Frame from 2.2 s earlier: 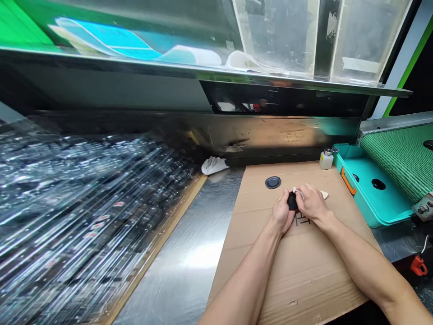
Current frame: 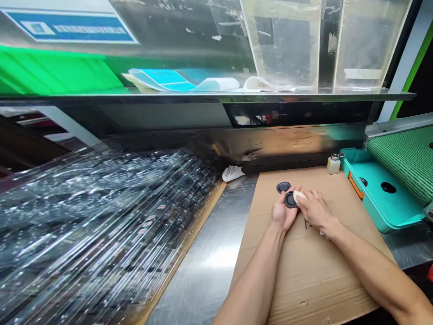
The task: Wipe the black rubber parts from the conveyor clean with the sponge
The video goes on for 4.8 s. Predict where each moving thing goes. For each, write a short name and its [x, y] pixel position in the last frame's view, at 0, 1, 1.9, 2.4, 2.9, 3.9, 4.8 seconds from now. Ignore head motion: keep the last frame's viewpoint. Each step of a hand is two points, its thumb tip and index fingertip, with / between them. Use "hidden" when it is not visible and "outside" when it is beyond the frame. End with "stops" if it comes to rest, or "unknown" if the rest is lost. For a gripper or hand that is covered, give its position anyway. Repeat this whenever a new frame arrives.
black round rubber part: [292, 200] [300, 196] [278, 231] [262, 236] stops
black round rubber part: [431, 145] [431, 145] [431, 145] [431, 145] [422, 149] [294, 200] [302, 199]
cream half-round sponge: [299, 196] [319, 190] [321, 191] [341, 192] [327, 192] [294, 190] [308, 185]
left hand: [285, 191]/[294, 187] [314, 203]/[294, 181] [285, 228]/[284, 222] [372, 152]/[369, 144] [420, 153]/[418, 146] [294, 189]/[297, 187] [297, 191]/[305, 187]
right hand: [294, 207]/[292, 204] [318, 194]/[318, 191] [317, 193]/[317, 189] [317, 197]/[316, 194] [319, 192]/[316, 189] [300, 200]/[297, 189] [304, 197]/[303, 191]

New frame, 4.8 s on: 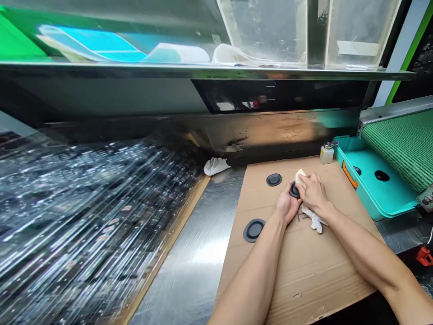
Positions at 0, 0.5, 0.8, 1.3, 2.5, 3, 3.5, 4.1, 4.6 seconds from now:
cream half-round sponge: [300, 177] [300, 191] [303, 194] [300, 180] [300, 179] [298, 184] [314, 174] [316, 178] [328, 182]
small white cloth rag: [314, 218] [314, 218] [314, 218] [314, 218] [314, 218] [314, 218] [314, 218] [314, 218] [303, 196]
right hand: [297, 189]/[296, 182] [298, 191]/[297, 184] [299, 194]/[297, 190] [299, 184]/[302, 177] [299, 183]/[305, 175] [296, 187]/[301, 178] [313, 174]/[314, 168] [318, 175]/[320, 173] [301, 191]/[300, 193]

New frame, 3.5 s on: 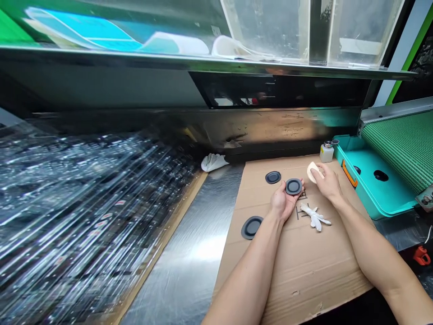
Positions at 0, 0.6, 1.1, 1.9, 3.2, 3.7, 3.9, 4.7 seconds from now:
cream half-round sponge: [313, 172] [315, 175] [327, 180] [327, 180] [327, 180] [327, 180] [321, 180] [296, 179]
small white cloth rag: [315, 218] [315, 218] [300, 193] [298, 182] [302, 179] [306, 197] [316, 214] [316, 214]
left hand: [284, 181]/[295, 177] [287, 180]/[298, 180] [280, 179]/[291, 177] [290, 181]/[297, 180] [291, 181]/[299, 180] [292, 182]/[299, 182] [283, 180]/[294, 179] [285, 180]/[292, 179]
right hand: [312, 171]/[313, 165] [317, 173]/[319, 170] [300, 188]/[299, 191] [299, 185]/[297, 188] [301, 184]/[299, 184] [302, 192]/[300, 192] [311, 182]/[315, 185] [295, 184]/[298, 179]

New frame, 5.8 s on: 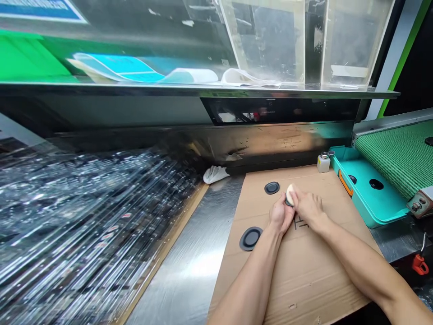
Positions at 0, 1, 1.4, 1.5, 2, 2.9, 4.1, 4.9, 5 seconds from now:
black round rubber part: [289, 200] [287, 198] [284, 197] [281, 195] [284, 199] [292, 207] [292, 202] stops
cream half-round sponge: [290, 194] [295, 201] [311, 191] [317, 188] [320, 190] [326, 194] stops
small white cloth rag: [309, 222] [309, 222] [309, 222] [309, 222] [305, 220] [299, 217] [295, 196] [304, 210] [305, 211]
left hand: [284, 192]/[294, 188] [281, 190]/[290, 187] [276, 192]/[283, 186] [272, 191]/[280, 186] [274, 186]/[291, 190] [286, 187]/[300, 202] [283, 189]/[296, 192] [285, 192]/[296, 188] [285, 193]/[295, 188]
right hand: [291, 196]/[295, 187] [295, 197]/[294, 196] [313, 186]/[316, 184] [313, 193]/[316, 188] unknown

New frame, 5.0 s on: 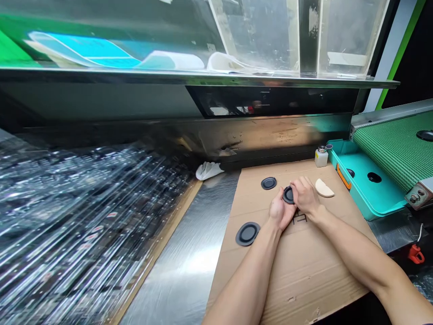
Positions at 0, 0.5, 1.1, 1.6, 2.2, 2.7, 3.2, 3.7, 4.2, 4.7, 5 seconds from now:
black round rubber part: [289, 195] [281, 194] [286, 195] [290, 192] [297, 196] [290, 196] [276, 188] [272, 180] [260, 184] stops
black round rubber part: [426, 135] [426, 135] [426, 135] [426, 135] [426, 135] [426, 135] [426, 135] [426, 135] [426, 135] [418, 140] [327, 171]
cream half-round sponge: [324, 188] [324, 188] [294, 184] [318, 182] [317, 181] [317, 182] [316, 183] [316, 183] [318, 183] [320, 182] [322, 181]
small white cloth rag: [303, 207] [309, 214] [326, 215] stops
left hand: [283, 188]/[293, 184] [271, 187]/[282, 183] [278, 187]/[289, 183] [297, 190]/[288, 179] [303, 195]/[288, 176] [297, 196]/[291, 190] [286, 195]/[280, 181] [279, 186]/[276, 174] [324, 156]/[321, 149] [417, 139]/[407, 137] [327, 164]/[320, 165]
right hand: [291, 189]/[289, 192] [296, 201]/[298, 203] [285, 199]/[282, 192] [317, 182]/[318, 180] [314, 182]/[317, 177] [315, 183]/[317, 177] [314, 184]/[316, 180] [313, 184]/[315, 182] [311, 186]/[313, 183] [313, 185]/[309, 178] [317, 186]/[316, 183]

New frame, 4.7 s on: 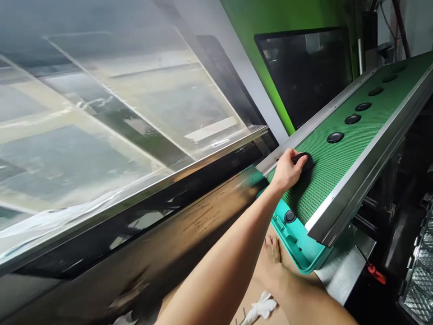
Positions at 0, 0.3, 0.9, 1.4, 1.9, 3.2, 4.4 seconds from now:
black round rubber part: [303, 162] [227, 258] [213, 294] [213, 290] [210, 301] [215, 295] [203, 301]
cream half-round sponge: [252, 253] [253, 251] [196, 320] [198, 311] [208, 313] [211, 307] [237, 273]
small white cloth rag: [262, 307] [262, 307] [262, 307] [262, 307] [262, 307] [262, 307] [226, 318]
left hand: [308, 156]/[300, 158] [231, 243]/[229, 245] [208, 290]/[218, 278] [207, 288]/[215, 279] [203, 291]/[213, 279] [211, 287]/[220, 274] [192, 301]/[204, 284]
right hand: [251, 257]/[245, 250] [255, 256]/[257, 249] [210, 316]/[207, 304] [210, 306]/[212, 296] [213, 308]/[216, 293] [218, 295]/[222, 284] [238, 311]/[247, 304]

